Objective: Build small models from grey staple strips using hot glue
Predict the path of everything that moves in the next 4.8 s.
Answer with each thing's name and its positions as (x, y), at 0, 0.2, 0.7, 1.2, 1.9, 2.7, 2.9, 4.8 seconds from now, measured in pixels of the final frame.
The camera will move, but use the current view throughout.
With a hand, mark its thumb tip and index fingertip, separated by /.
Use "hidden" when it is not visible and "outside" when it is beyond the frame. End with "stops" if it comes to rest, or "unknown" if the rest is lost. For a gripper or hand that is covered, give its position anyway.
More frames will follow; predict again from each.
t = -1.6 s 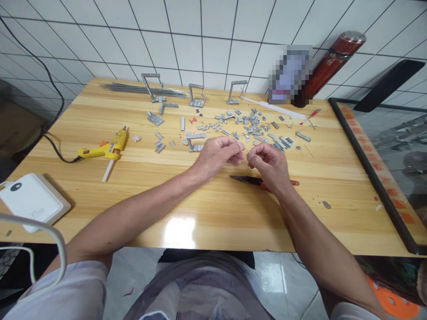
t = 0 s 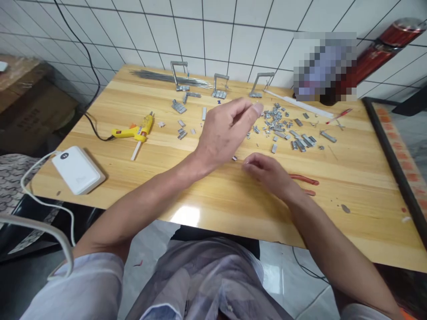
short thin metal wire: (243, 164) (221, 185) (224, 177) (221, 178) stops
left hand: (263, 106)/(253, 127) (248, 135)/(242, 154) (215, 178)/(219, 171) (217, 186)/(222, 172) (216, 187)/(221, 171) (216, 186)/(221, 171) (216, 184)/(221, 171) (166, 133)/(173, 134)
right hand: (243, 165)/(246, 170) (225, 178)/(226, 184) (231, 177)/(229, 173) (229, 178)/(228, 182) (230, 177)/(230, 182) (229, 178)/(229, 179) (229, 179)/(228, 177) unknown

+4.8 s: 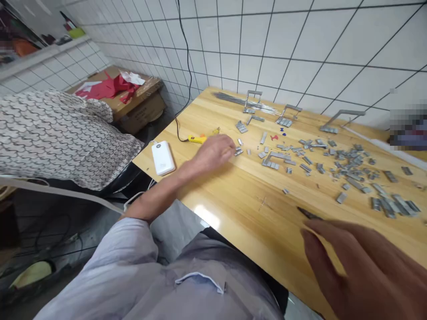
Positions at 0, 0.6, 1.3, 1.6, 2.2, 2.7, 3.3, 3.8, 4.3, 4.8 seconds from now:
yellow hot glue gun: (199, 140) (209, 141) (211, 138) (206, 148) (227, 202) (225, 206) (225, 208) (221, 206) stops
left hand: (231, 149)/(235, 151) (196, 142)/(202, 138) (205, 139)/(206, 133) (215, 146)/(212, 145) (241, 197)/(240, 196) (242, 202)/(235, 202) (240, 200)/(235, 201) stops

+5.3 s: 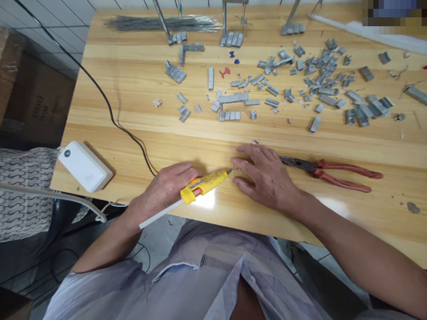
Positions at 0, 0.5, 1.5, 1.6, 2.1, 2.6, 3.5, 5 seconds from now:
left hand: (201, 185)/(200, 183) (202, 182)/(198, 184) (201, 179)/(195, 186) (201, 179)/(195, 186) stops

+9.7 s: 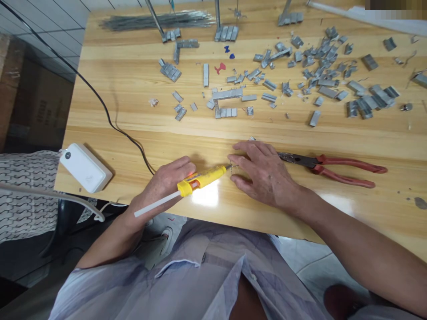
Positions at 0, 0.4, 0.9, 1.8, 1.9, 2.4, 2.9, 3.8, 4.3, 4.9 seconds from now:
yellow hot glue gun: (196, 181) (198, 182) (193, 180) (113, 78) (120, 78) (127, 73) (125, 77) stops
left hand: (200, 178)/(189, 185) (200, 179)/(190, 187) (195, 175)/(190, 182) (122, 101)/(110, 84) (127, 98)/(118, 83) (137, 87)/(118, 73) (217, 141)/(217, 144) (221, 164)/(230, 156) (199, 121)/(201, 124) (206, 56)/(211, 58)
right hand: (235, 174)/(228, 162) (234, 174)/(228, 161) (235, 173)/(228, 160) (235, 171)/(229, 160) (235, 171)/(230, 160) (235, 171)/(230, 160) (235, 173)/(230, 160) (236, 174)/(227, 158) (247, 163)/(239, 154) (253, 160)/(243, 154)

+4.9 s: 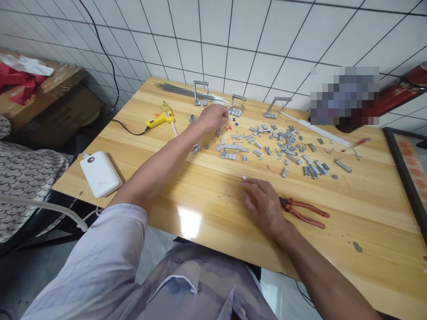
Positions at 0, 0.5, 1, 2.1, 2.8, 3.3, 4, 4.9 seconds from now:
small blue bow-shaped plastic piece: (234, 119) (234, 119) (234, 119) hidden (245, 118) (253, 179) (247, 183) (230, 193)
left hand: (222, 120)/(225, 122) (233, 120)/(237, 122) (232, 117)/(235, 119) unknown
right hand: (245, 191)/(240, 186) (248, 191)/(242, 186) (247, 191)/(242, 186) (246, 190)/(241, 185) (252, 187)/(248, 182) (256, 183)/(255, 176) (253, 186)/(248, 181) (235, 194)/(231, 193)

